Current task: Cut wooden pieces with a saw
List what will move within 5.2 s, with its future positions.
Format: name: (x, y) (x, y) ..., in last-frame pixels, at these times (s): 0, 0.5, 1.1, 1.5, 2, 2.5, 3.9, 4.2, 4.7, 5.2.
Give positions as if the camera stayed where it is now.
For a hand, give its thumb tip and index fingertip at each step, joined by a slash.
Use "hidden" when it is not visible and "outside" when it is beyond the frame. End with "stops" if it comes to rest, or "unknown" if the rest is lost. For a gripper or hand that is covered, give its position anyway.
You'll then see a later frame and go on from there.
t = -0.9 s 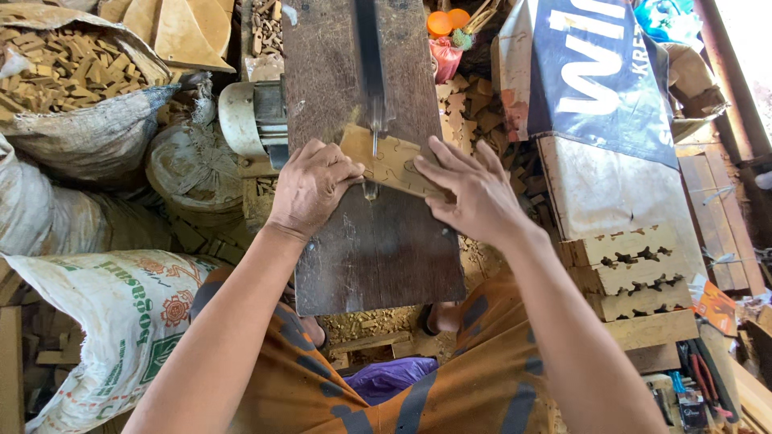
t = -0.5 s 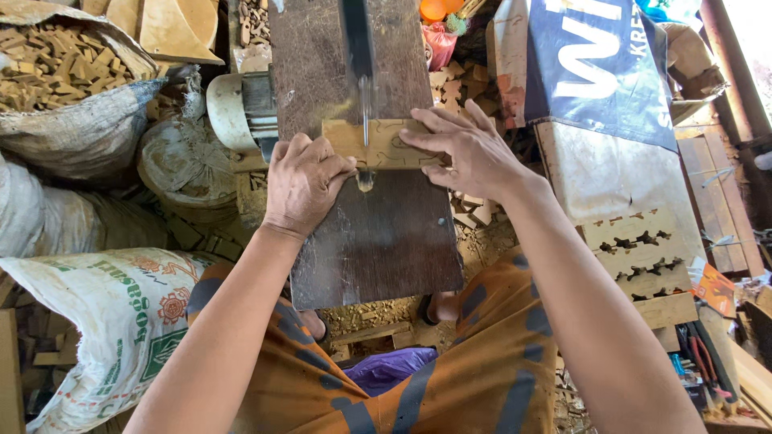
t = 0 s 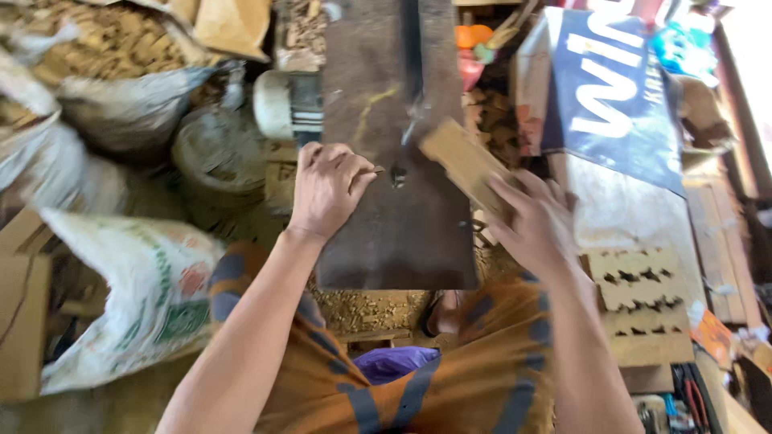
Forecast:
wooden board with traced pattern: (480, 183) (445, 231) (446, 193) (451, 180) (456, 170) (450, 134) (404, 109) (382, 114) (366, 122) (363, 123)
left hand: (369, 171)/(363, 168) (202, 383)/(192, 364) (390, 220)/(380, 160) (395, 197)/(389, 151) (409, 201)/(389, 159) (407, 198)/(395, 169) (400, 137)/(377, 73) (396, 147)/(390, 84) (395, 151)/(394, 111) (389, 160)/(386, 115)
right hand: (487, 223)/(484, 179) (442, 259)/(448, 221) (438, 221)/(442, 184) (440, 208)/(448, 172) (429, 193)/(442, 160) (397, 198)/(434, 132) (394, 184)/(429, 136) (407, 187)/(419, 126) (415, 178)/(410, 120) (414, 175)/(406, 119)

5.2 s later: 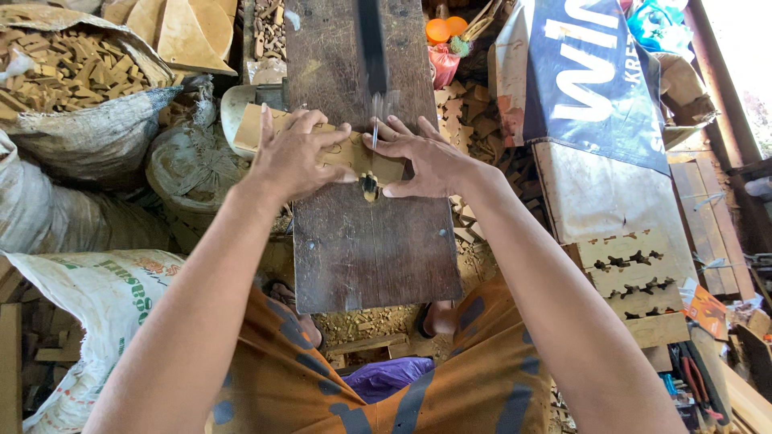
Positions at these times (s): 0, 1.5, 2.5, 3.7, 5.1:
wooden board with traced pattern: (322, 146) (323, 198) (353, 242) (417, 229) (423, 171)
left hand: (354, 180)/(347, 134) (297, 223)/(262, 171) (324, 324)/(320, 282) (360, 154)/(350, 150) (353, 161)/(341, 165)
right hand: (379, 194)/(366, 137) (378, 222)/(389, 179) (359, 227)/(378, 156) (371, 241)/(361, 135) (430, 192)/(423, 157)

